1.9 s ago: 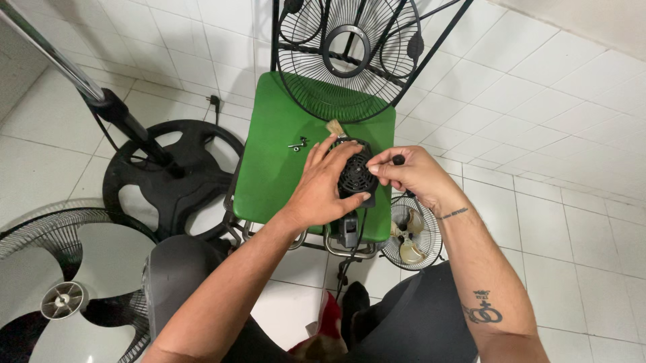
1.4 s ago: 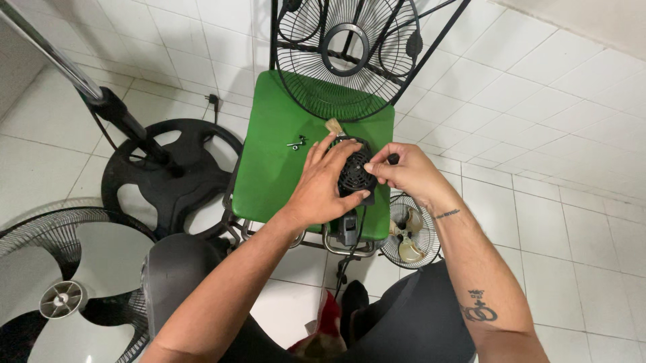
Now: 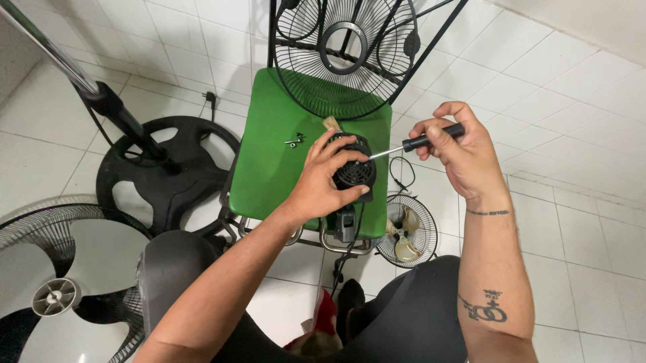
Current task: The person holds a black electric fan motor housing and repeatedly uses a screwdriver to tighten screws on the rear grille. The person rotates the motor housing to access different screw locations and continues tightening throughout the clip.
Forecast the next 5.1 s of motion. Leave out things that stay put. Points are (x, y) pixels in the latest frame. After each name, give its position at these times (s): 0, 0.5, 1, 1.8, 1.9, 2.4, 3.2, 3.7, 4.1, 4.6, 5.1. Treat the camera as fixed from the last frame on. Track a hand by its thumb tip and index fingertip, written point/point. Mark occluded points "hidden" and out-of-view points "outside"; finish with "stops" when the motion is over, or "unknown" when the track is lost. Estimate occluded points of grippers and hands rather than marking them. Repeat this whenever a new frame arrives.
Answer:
black-handled screwdriver: (416, 142) (403, 141) (400, 142) (384, 146) (385, 146) (388, 146) (395, 144) (396, 141) (394, 145) stops
left hand: (362, 192)/(363, 161) (363, 193)/(364, 163) (364, 192)/(366, 163) (362, 190)/(366, 161) (363, 190)/(366, 161) (364, 189)/(366, 161) (364, 189)/(353, 135) stops
right hand: (436, 125)/(439, 116) (407, 141)/(420, 112) (400, 144)/(411, 114) (379, 144)/(386, 117) (390, 145)/(390, 120) (394, 144)/(393, 116) (391, 147)/(395, 114) (391, 148)/(395, 102) (379, 145)/(386, 108) (380, 147)/(389, 105) (384, 149)/(393, 102)

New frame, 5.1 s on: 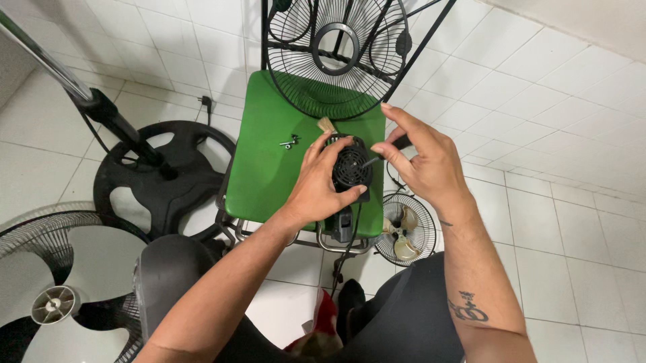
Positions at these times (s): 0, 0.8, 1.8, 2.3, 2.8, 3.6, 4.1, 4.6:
black-handled screwdriver: (391, 148) (391, 147) (393, 148) (390, 147) (386, 148) (379, 159) (380, 163) hidden
right hand: (379, 150)/(387, 103) (381, 146)/(383, 110) (386, 154)/(384, 112) (384, 158)/(379, 123) (382, 159)/(375, 127) (398, 115)/(413, 154) (428, 108)/(407, 149) (423, 106)/(395, 140)

